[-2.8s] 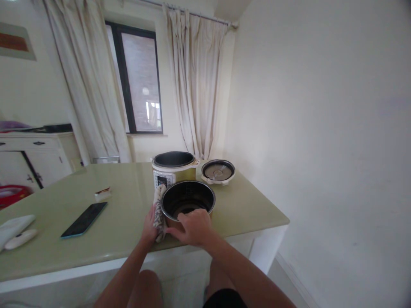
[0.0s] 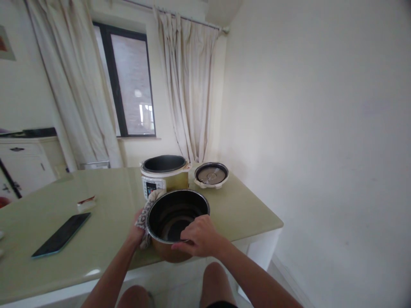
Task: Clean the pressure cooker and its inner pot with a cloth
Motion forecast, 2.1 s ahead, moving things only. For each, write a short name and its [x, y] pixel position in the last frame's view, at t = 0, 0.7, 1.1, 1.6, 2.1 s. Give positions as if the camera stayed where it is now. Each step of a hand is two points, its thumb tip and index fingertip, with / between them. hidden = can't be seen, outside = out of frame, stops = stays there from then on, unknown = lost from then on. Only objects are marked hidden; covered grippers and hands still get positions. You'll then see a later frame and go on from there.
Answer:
beige patterned cloth: [146, 216] [169, 229] [163, 222] [163, 225] hidden
left hand: [153, 213]/[153, 213] [177, 225]/[173, 230] [170, 205]/[171, 203] [162, 197]/[170, 192] [163, 198]/[170, 191]
right hand: [171, 249]/[186, 241] [169, 245]/[183, 238] [171, 225]/[177, 213] [164, 229]/[163, 230] unknown

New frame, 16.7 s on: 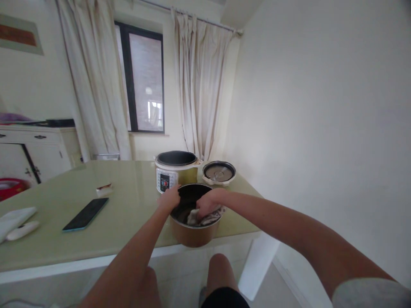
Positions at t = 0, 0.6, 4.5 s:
beige patterned cloth: [202, 217] [215, 218] hidden
left hand: [176, 193]/[180, 186] [177, 193]/[182, 186] [182, 192]/[186, 180]
right hand: [198, 221]/[200, 215] [212, 224]/[205, 213] unknown

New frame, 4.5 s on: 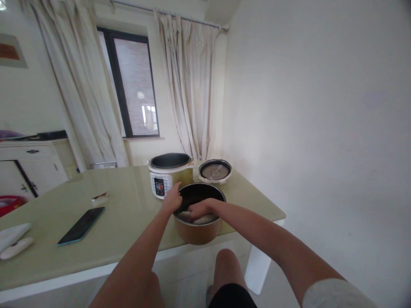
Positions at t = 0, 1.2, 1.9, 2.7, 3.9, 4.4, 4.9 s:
copper-colored inner pot with black interior: [199, 214] [227, 193] [233, 190] stops
beige patterned cloth: hidden [219, 192] [230, 197] [214, 162] [154, 182] [165, 186] hidden
white and gold pressure cooker body: [171, 175] [171, 175] [172, 178] [169, 200] stops
left hand: [177, 194]/[181, 182] [209, 188]/[213, 179] [180, 175]/[174, 171] [176, 183]/[174, 183] [154, 184]/[158, 176] [178, 189]/[178, 193] [188, 183]/[189, 184]

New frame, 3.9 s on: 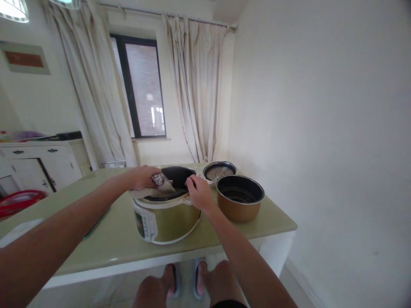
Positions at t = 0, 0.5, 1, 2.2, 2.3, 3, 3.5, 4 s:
beige patterned cloth: [156, 185] [166, 191] hidden [172, 194] [173, 193] [176, 183] [174, 187] [180, 192]
left hand: [155, 187]/[161, 179] [179, 194]/[180, 198] [191, 187]/[191, 188] [172, 200]/[175, 199] unknown

